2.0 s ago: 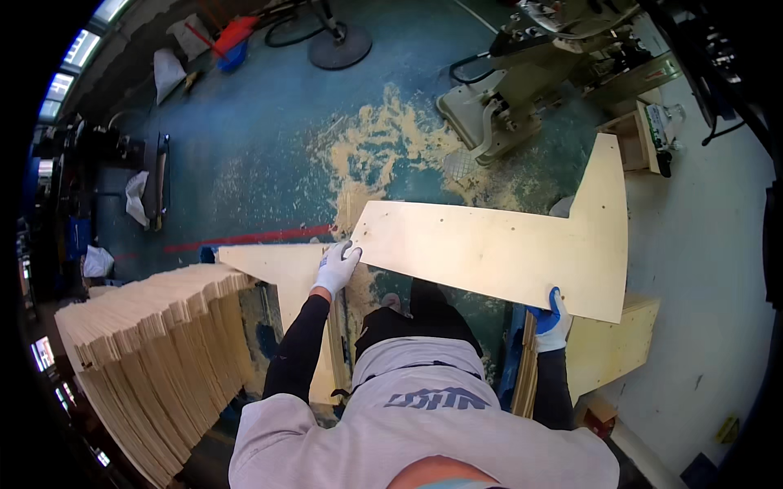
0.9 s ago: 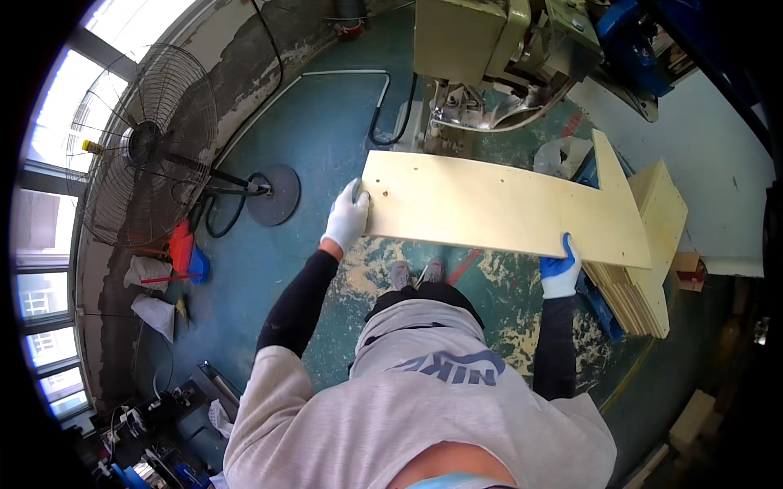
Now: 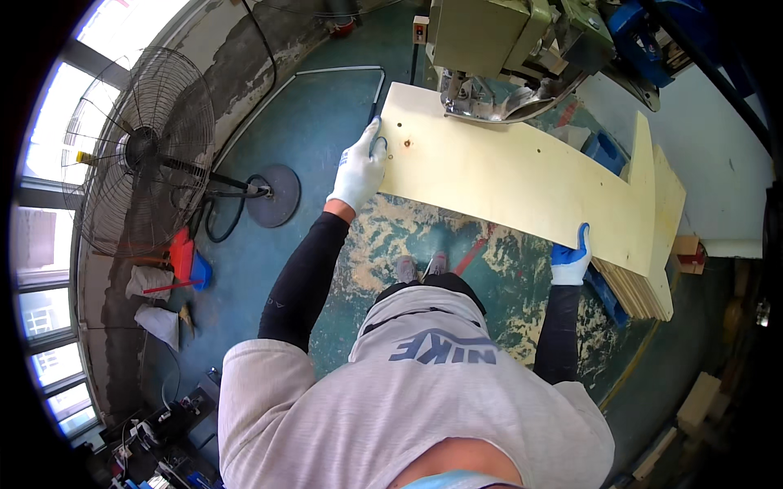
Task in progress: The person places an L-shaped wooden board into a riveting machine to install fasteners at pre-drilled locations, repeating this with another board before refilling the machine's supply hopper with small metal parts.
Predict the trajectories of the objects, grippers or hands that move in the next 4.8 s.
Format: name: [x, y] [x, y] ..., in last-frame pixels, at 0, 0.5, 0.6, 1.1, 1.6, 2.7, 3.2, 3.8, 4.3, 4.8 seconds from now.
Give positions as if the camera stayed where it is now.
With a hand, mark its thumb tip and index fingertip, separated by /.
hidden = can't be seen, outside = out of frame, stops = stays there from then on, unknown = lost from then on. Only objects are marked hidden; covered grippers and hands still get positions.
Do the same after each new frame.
L-shaped plywood board: [529, 181] [537, 183] [538, 179] [532, 183] [544, 174] [544, 172] [559, 151] [558, 155] [543, 164] [558, 184]
left hand: [381, 138]/[375, 116] [371, 134]/[370, 119] [363, 142]/[366, 132] [372, 144]/[379, 143] [414, 126]/[419, 126] [403, 141]/[406, 158] [417, 107]/[418, 130] [406, 111]/[409, 131] [412, 104]/[415, 128] [428, 128]/[436, 150]
right hand: [586, 224]/[578, 210] [580, 220]/[574, 207] [581, 216]/[577, 202] [585, 232]/[578, 218] [608, 231]/[600, 218] [608, 214]/[598, 202] [614, 193]/[604, 183] [609, 196]/[600, 184] [591, 208]/[584, 199] [601, 218]/[595, 206]

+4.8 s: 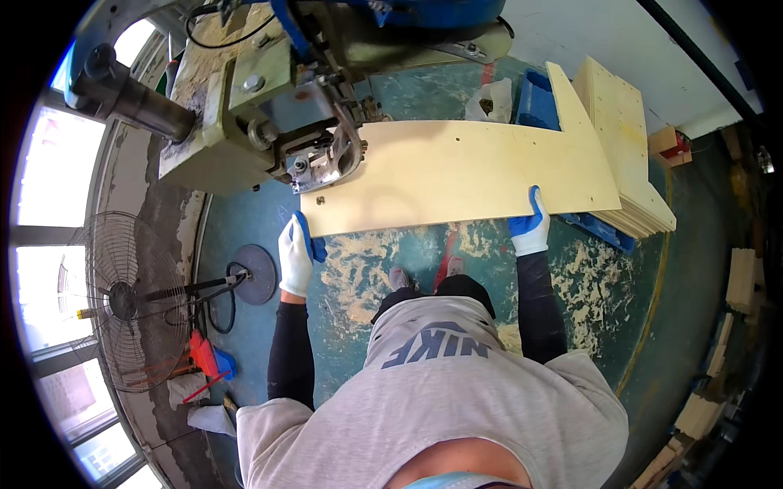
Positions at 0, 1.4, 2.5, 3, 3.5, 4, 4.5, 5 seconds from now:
L-shaped plywood board: [477, 171] [617, 162] [663, 68] stops
left hand: [293, 215]/[315, 226] [486, 143]/[476, 150] [408, 225]/[412, 226] [436, 229]/[439, 232] [446, 241]/[449, 243] [430, 265]/[433, 265] [423, 268]/[426, 271] [447, 242]/[450, 247]
right hand: [535, 189]/[523, 178] [583, 124]/[577, 124] unknown

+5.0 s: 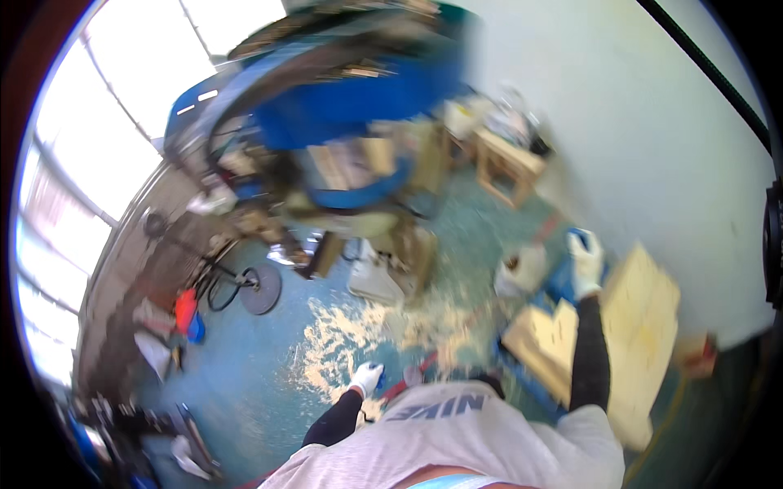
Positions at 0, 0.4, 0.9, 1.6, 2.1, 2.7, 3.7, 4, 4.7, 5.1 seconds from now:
L-shaped plywood board: [602, 361] [602, 361] [604, 356] [626, 320] [521, 321] [501, 314] [336, 340] [316, 327] [307, 299] [309, 298]
left hand: [382, 365]/[383, 370] [472, 354]/[468, 357] [541, 337]/[527, 335] [508, 312]/[507, 298] [381, 331]/[390, 336] [343, 353]/[348, 348] [219, 320]/[226, 312] [209, 304]/[216, 298] [211, 266]/[217, 261] [219, 260]/[224, 257]
right hand: [571, 235]/[573, 230] [548, 390]/[545, 390] [597, 378]/[588, 375] [621, 361]/[618, 344] [579, 335]/[572, 320] [544, 323]/[542, 308] [398, 371]/[394, 358] [373, 357]/[372, 344] [359, 336]/[359, 324] [353, 326]/[355, 318]

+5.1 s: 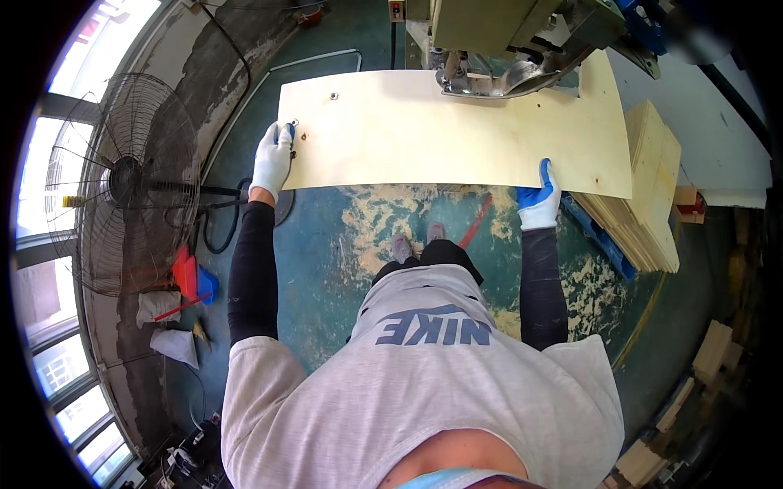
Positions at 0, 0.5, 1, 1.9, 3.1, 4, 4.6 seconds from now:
L-shaped plywood board: [477, 137] [478, 137] [484, 138] [418, 164] [406, 130] [426, 204] [384, 233]
left hand: [288, 126]/[286, 124] [269, 181]/[282, 166] [367, 153]/[388, 139] [287, 215]/[299, 196] [274, 152]/[281, 141] [355, 242]/[344, 233] [297, 311]/[293, 295]
right hand: [549, 161]/[539, 152] [546, 168]/[537, 157] [627, 212]/[613, 187] [572, 155]/[568, 154] [561, 146]/[556, 146] [569, 159]/[562, 150] [503, 135]/[493, 136]

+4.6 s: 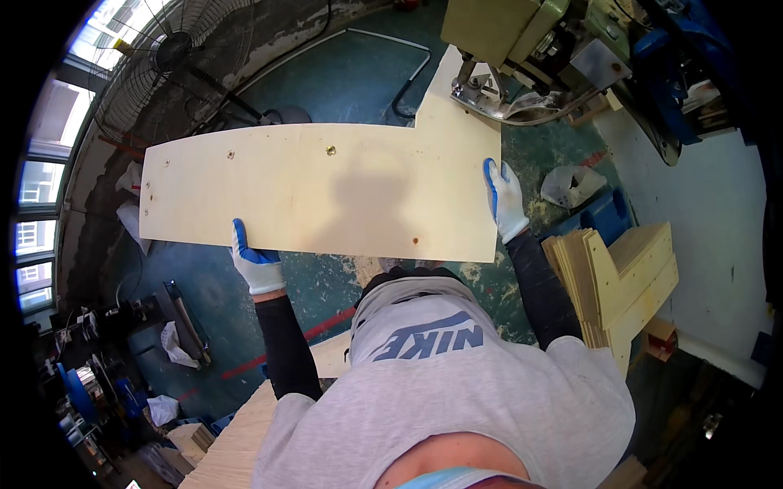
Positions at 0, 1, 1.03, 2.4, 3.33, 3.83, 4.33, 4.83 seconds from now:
L-shaped plywood board: [340, 191] [309, 175] [308, 175] [268, 224] [256, 253] [404, 299] [617, 330] [666, 337]
left hand: [237, 222]/[242, 208] [246, 202]/[256, 188] [248, 200]/[257, 187] [193, 216]/[202, 205] [188, 243]/[191, 224] [316, 254]/[329, 251] [591, 264]/[588, 251] [654, 322]/[651, 309]
right hand: [496, 161]/[487, 159] [486, 149]/[480, 148] [487, 149]/[480, 147] [430, 149]/[425, 146] [380, 163]/[381, 159] [530, 266]/[523, 260] [632, 353]/[638, 352] [645, 356]/[645, 354]

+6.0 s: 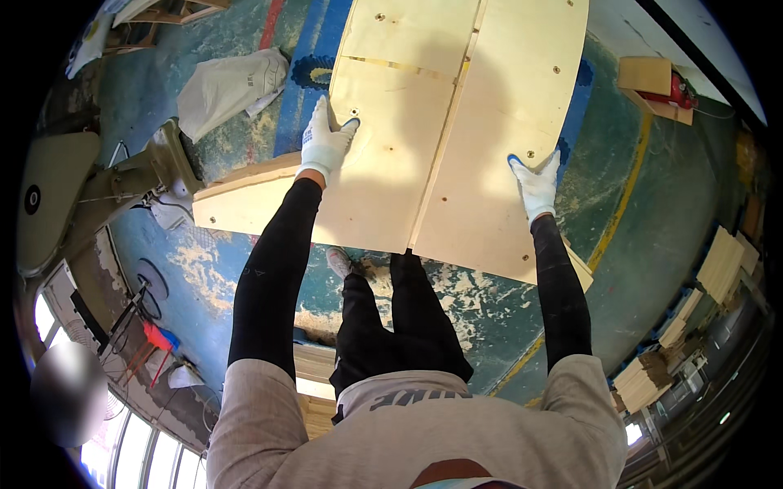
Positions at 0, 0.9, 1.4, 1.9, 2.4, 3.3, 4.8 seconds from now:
L-shaped plywood board: [502, 141] [304, 260] stops
L-shaped plywood board with yellow mark: [314, 389] [314, 389] [312, 356] [307, 345] [207, 360] [160, 342] [203, 344]
left hand: [356, 122]/[320, 100] [309, 342]/[306, 334] [293, 380]/[292, 380] [282, 367]/[280, 368] [209, 419]/[197, 406] [156, 378]/[152, 370] [149, 370]/[158, 366]
right hand: [512, 160]/[553, 147] [347, 240]/[348, 228] [290, 360]/[290, 353] [264, 352]/[270, 345] [189, 420]/[185, 415] [158, 421]/[150, 418] [198, 395]/[198, 386]

